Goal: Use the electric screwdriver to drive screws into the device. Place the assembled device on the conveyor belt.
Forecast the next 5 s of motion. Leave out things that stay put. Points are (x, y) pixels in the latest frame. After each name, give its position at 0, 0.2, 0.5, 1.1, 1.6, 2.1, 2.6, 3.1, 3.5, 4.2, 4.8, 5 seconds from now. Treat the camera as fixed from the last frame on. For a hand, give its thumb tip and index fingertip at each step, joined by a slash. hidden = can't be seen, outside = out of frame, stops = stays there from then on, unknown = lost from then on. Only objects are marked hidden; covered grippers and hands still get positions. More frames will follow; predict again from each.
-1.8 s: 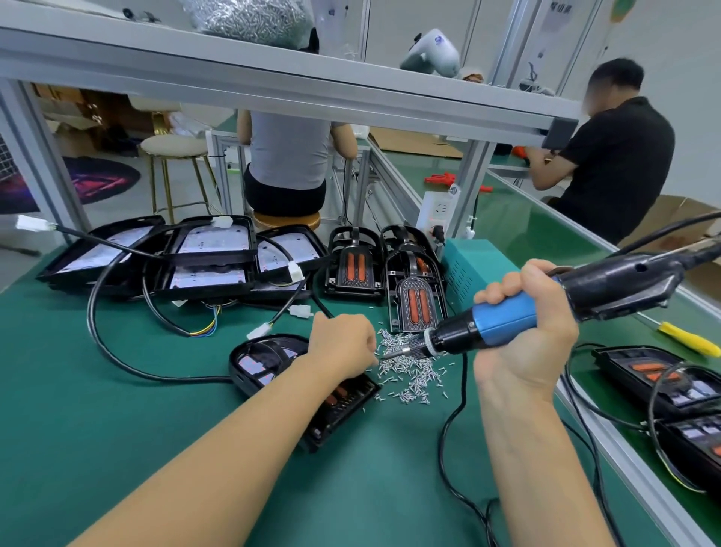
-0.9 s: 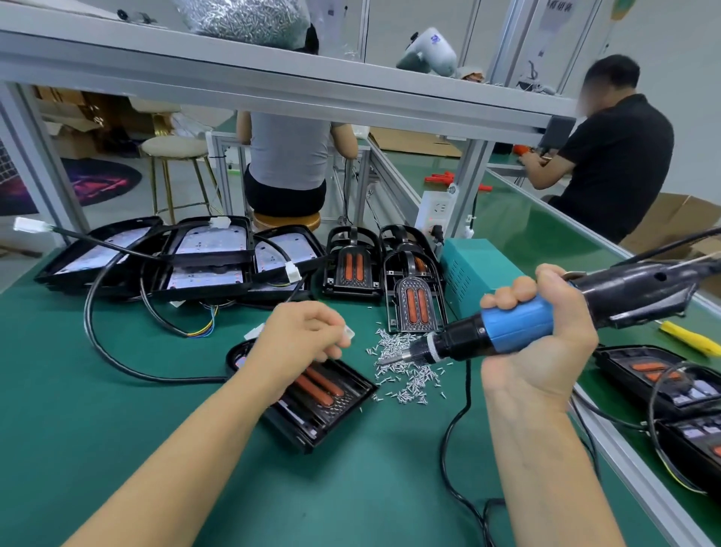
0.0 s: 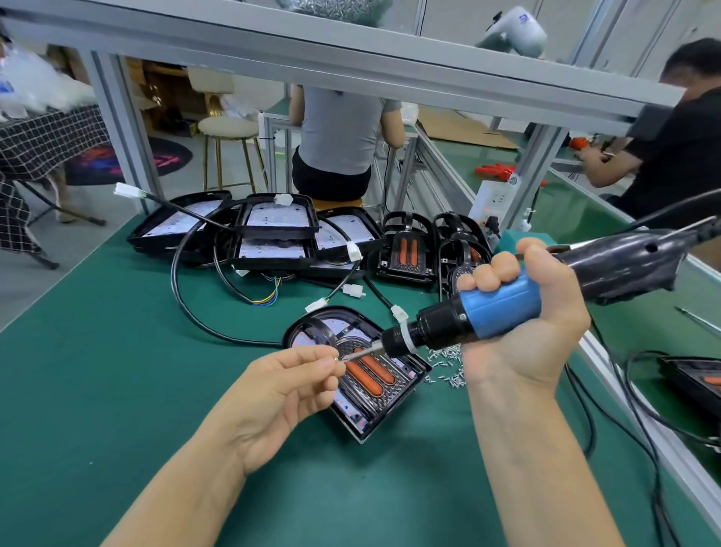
blue and black electric screwdriver: (530, 295) (521, 298) (517, 305) (467, 336) (485, 334) (648, 300) (605, 380) (626, 374) (632, 385) (582, 394) (577, 401) (577, 401)
small silver screw: (341, 360) (341, 363) (356, 386) hidden hidden hidden hidden hidden hidden hidden hidden hidden
left hand: (334, 370)/(339, 360) (340, 379)/(347, 371) (318, 368)/(319, 360) (341, 386)/(346, 385) (341, 387)/(346, 385) (416, 341)/(425, 344) (446, 332)/(467, 340) (449, 334)/(493, 301) (551, 392)/(545, 357) (466, 353)/(472, 311) (426, 349)/(447, 340) (332, 321)/(349, 310)
right hand: (518, 255)/(519, 251) (510, 257)/(513, 254) (491, 264)/(502, 262) (426, 301)/(446, 291) (433, 302)/(450, 293) (581, 265)/(606, 279) (541, 346)/(564, 360) (565, 334)/(590, 349) (568, 344)/(593, 364) (522, 362)/(568, 378) (493, 296)/(500, 333) (441, 307)/(427, 304)

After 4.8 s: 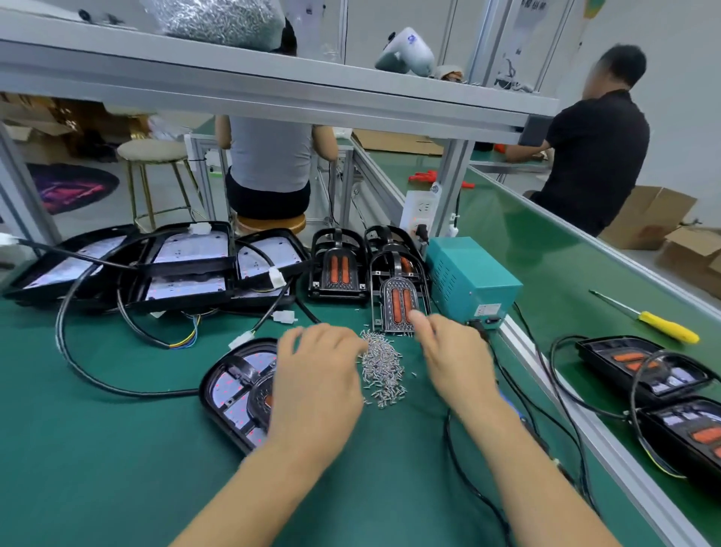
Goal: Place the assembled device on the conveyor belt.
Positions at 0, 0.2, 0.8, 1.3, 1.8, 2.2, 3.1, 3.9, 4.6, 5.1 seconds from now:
black lamp unit with orange strips and cable: (259, 397) (282, 406) (282, 408) (297, 357) (317, 333) (287, 321) (194, 315) (457, 253) (710, 355) (697, 362)
left hand: (347, 376)/(369, 362) (244, 360)/(264, 345) (243, 428)/(234, 379) (108, 400)/(119, 352) (79, 354)/(97, 357) (47, 179)/(79, 184) (122, 202)/(112, 199) (394, 327)/(401, 321) (629, 386)/(626, 340) (640, 390)/(694, 368)
right hand: (414, 309)/(427, 343) (369, 325)/(357, 323) (293, 413)/(295, 394) (310, 372)/(312, 347) (329, 340)/(330, 319) (301, 333)/(293, 323) (223, 318)/(200, 317) (462, 255)/(446, 255) (696, 347)/(692, 375) (711, 361)/(703, 361)

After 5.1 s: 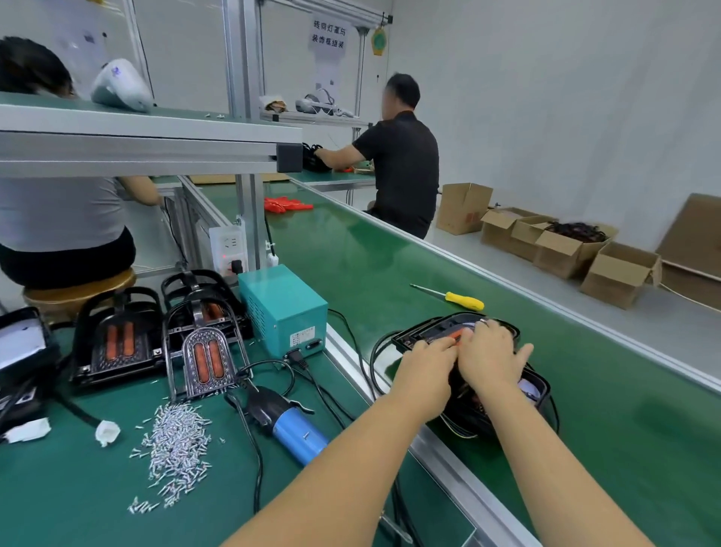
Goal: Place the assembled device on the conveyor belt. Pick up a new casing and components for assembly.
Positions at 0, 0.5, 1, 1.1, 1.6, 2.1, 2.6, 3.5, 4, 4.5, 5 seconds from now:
black lamp unit with orange strips and cable: (456, 338) (466, 344) (240, 448) stops
black casing with white LED board and cable: (17, 342) (17, 342) (17, 342) (17, 342) (17, 342) outside outside outside outside outside outside
black cover frame with orange strips: (206, 354) (206, 354) (206, 354) (206, 354) (206, 354) (206, 354) (206, 354) (206, 354) (191, 341) (197, 331) (62, 391)
left hand: (429, 375)/(463, 341) (396, 383)/(414, 346) (229, 400)/(241, 354) (188, 410)/(193, 362) outside outside outside outside outside outside outside
right hand: (474, 330)/(474, 330) (463, 334)/(470, 336) (278, 343)/(294, 320) (224, 356)/(243, 328) outside/(12, 387) outside outside outside (146, 373)/(192, 330) (158, 367)/(218, 313) (20, 453)/(107, 343)

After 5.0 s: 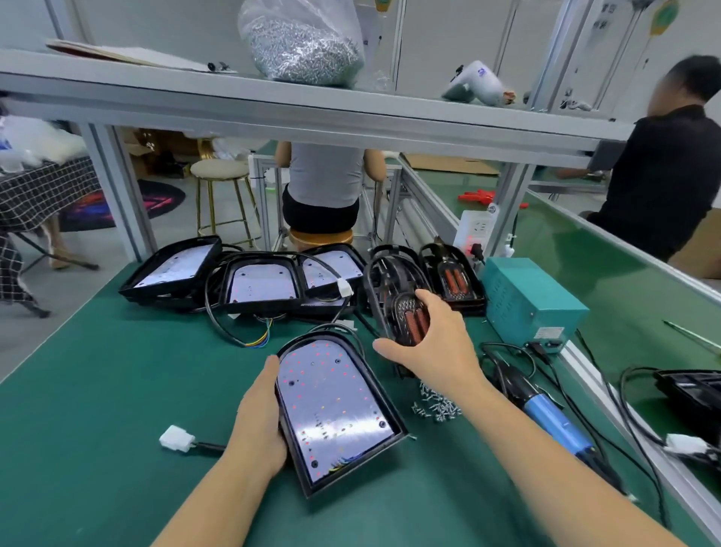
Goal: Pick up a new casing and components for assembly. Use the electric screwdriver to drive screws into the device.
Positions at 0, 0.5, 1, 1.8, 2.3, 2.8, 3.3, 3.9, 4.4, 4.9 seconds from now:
blue and black electric screwdriver: (558, 425) (558, 425) (558, 425) (558, 425) (544, 429) (549, 427) (548, 413) (521, 360) (543, 326) (531, 319)
black casing with white LED board and cable: (335, 408) (312, 421) (310, 427) (328, 432) (335, 420) stops
black cover frame with orange strips: (406, 310) (322, 407) (320, 415) (338, 429) (338, 419) stops
left hand: (279, 359)/(301, 367) (266, 370)/(306, 368) (288, 385)/(297, 372) (287, 389)/(272, 352) (401, 346)/(408, 359) (401, 355)/(410, 363) (399, 368)/(407, 369) (414, 358)/(413, 370) (369, 335)/(375, 333) (356, 357)/(362, 349)
right hand: (374, 341)/(417, 286) (283, 445)/(325, 362) (280, 453)/(320, 380) (360, 397)/(353, 371) (535, 417)/(551, 418) (538, 449)/(559, 416) (532, 434)/(538, 409) (482, 357)/(496, 348) (507, 303)/(534, 295) (507, 285)/(529, 292)

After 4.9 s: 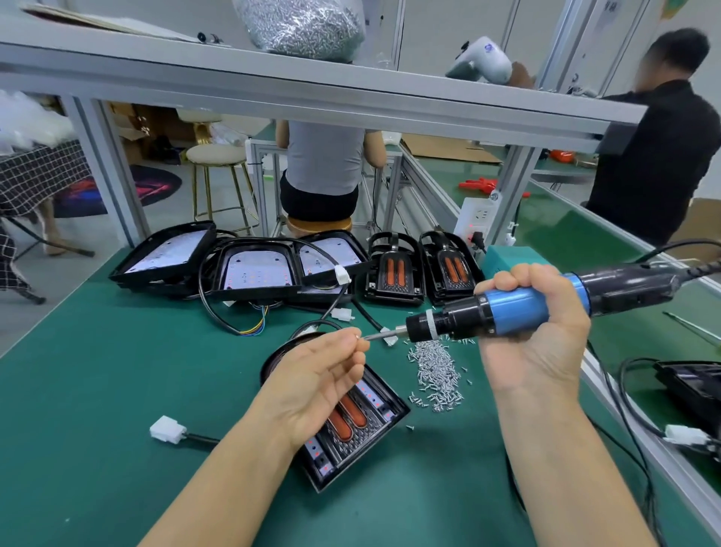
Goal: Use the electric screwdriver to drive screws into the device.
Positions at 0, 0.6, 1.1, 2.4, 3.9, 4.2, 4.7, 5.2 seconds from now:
blue and black electric screwdriver: (541, 305) (539, 308) (529, 312) (527, 314) (411, 292) (402, 293) (384, 279) (386, 281)
small silver screw: (364, 338) (367, 342) (378, 335) (360, 341) (316, 365) (315, 365) hidden hidden
left hand: (357, 342)/(364, 335) (361, 344)/(369, 339) (369, 335)/(374, 329) (356, 346)/(361, 336) (312, 348)/(280, 367) (312, 348)/(281, 367) (316, 347)/(288, 365) (315, 346)/(288, 368)
right hand: (517, 269)/(540, 276) (515, 271)/(542, 279) (506, 278)/(536, 280) (509, 281)/(533, 281) (394, 282)/(412, 276) (387, 281)/(407, 274) (367, 263)/(377, 268) (371, 266)/(390, 263)

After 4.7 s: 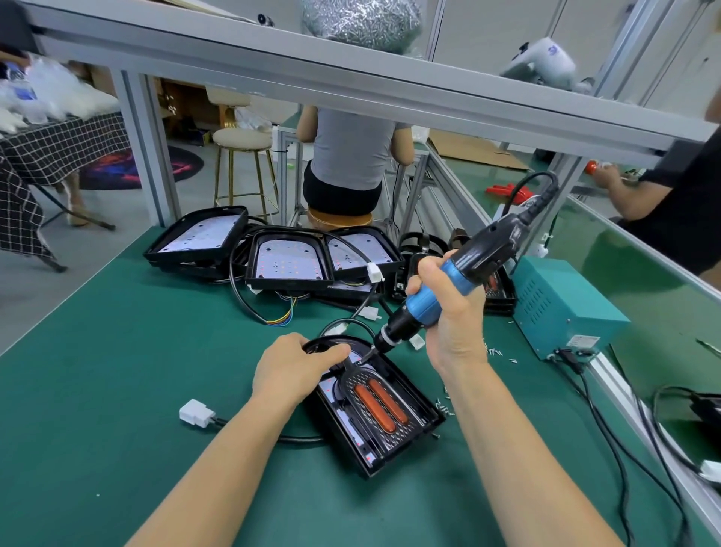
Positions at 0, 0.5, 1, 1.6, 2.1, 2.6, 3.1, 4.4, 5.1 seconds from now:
blue and black electric screwdriver: (447, 286) (447, 288) (534, 305) (618, 343) (634, 359) (642, 351) (607, 330) (524, 327) (644, 347)
black casing with white LED board and cable: (372, 403) (371, 402) (368, 406) (374, 409) (374, 409) (374, 409) (374, 409) (360, 400) (347, 400)
small silver screw: hidden hidden hidden hidden hidden (448, 369) (404, 383) hidden hidden
left hand: (346, 344)/(315, 359) (345, 343)/(316, 362) (334, 343)/(314, 347) (450, 397)/(451, 400) (428, 413)/(432, 419) (446, 375)/(454, 382) (395, 394)/(405, 391) (395, 373)/(402, 376) (436, 365)/(450, 369)
right hand: (413, 265)/(427, 272) (417, 268)/(439, 268) (509, 276)/(536, 271) (589, 306)/(621, 312) (604, 320)/(636, 324) (616, 310)/(648, 313) (594, 289)/(607, 298) (488, 304)/(505, 293) (612, 309)/(640, 315)

